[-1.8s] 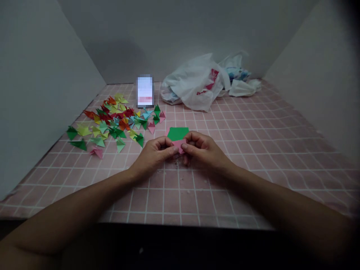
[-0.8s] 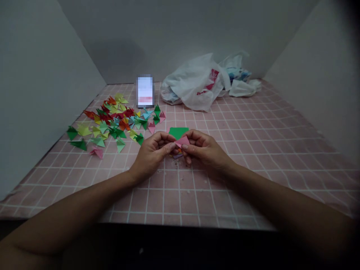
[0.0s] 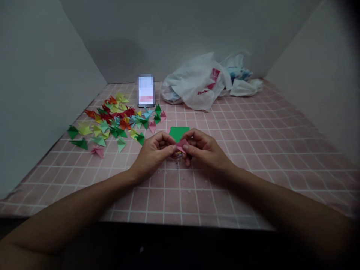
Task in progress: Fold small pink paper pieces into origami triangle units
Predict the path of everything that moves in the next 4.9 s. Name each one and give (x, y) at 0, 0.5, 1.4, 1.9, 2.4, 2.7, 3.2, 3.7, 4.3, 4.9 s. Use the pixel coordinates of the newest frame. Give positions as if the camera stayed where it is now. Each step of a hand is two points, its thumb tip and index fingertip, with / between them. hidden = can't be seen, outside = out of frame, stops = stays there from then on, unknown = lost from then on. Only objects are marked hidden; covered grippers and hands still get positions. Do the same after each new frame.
left hand: (180, 147)/(173, 145) (178, 148)/(174, 145) (180, 144)/(176, 146) (180, 144)/(175, 151) (181, 144)/(177, 152) (182, 148)/(181, 148) (180, 147)/(176, 144) stops

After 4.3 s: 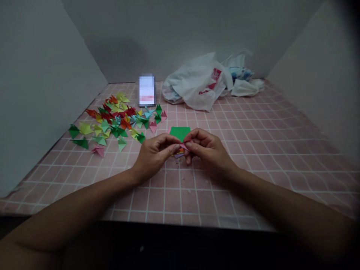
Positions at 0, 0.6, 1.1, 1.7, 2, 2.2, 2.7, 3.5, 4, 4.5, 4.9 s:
right hand: (183, 143)/(186, 142) (181, 146)/(184, 146) (182, 144)/(186, 143) (181, 148)/(182, 149) (183, 149)/(185, 150) (183, 148)/(185, 150) (181, 148)/(183, 149) (179, 148)/(186, 149) stops

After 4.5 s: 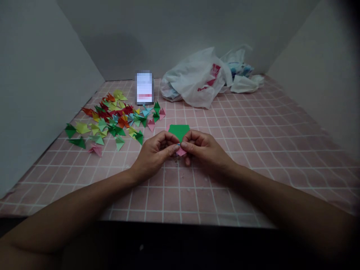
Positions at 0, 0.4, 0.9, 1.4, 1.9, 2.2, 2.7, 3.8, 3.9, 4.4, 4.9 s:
left hand: (181, 146)/(178, 143) (184, 147)/(177, 145) (183, 149)/(175, 144) (178, 147)/(175, 140) (176, 145)/(175, 139) (174, 144)/(175, 140) (174, 141)/(175, 138) (175, 143)/(172, 140) (175, 143)/(172, 140) (175, 143)/(173, 141) (172, 142)/(172, 140)

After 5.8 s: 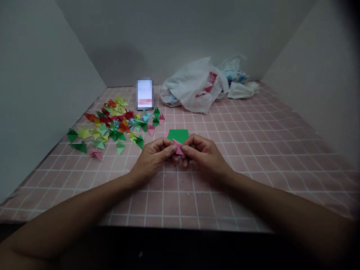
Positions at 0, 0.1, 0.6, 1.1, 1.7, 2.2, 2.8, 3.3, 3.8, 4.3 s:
left hand: (179, 146)/(177, 150) (180, 147)/(177, 151) (181, 149)/(175, 154) (181, 147)/(177, 152) (183, 149)/(176, 154) (182, 150)/(175, 155) (182, 149)/(179, 152) (181, 150)/(176, 155) (179, 156)/(172, 156) (181, 152)/(176, 156)

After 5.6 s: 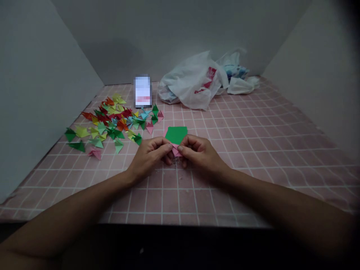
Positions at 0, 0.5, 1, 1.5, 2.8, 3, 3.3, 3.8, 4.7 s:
right hand: (176, 148)/(183, 152) (175, 150)/(182, 156) (174, 150)/(183, 157) (176, 148)/(181, 157) (180, 147)/(183, 151) (180, 147)/(183, 150) (179, 147)/(182, 149) (176, 148)/(180, 150) (176, 149)/(177, 145)

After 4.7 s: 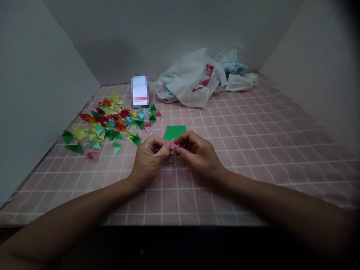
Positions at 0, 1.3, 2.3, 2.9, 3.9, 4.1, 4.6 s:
left hand: (174, 144)/(167, 148) (175, 144)/(168, 149) (175, 145)/(170, 143) (176, 145)/(170, 141) (175, 142)/(169, 147) (177, 143)/(171, 147) (178, 144)/(174, 150)
right hand: (174, 149)/(175, 145) (173, 145)/(176, 150) (176, 144)/(179, 149) (171, 148)/(178, 154) (173, 148)/(176, 146) (175, 147)/(177, 146) (176, 148)/(180, 145)

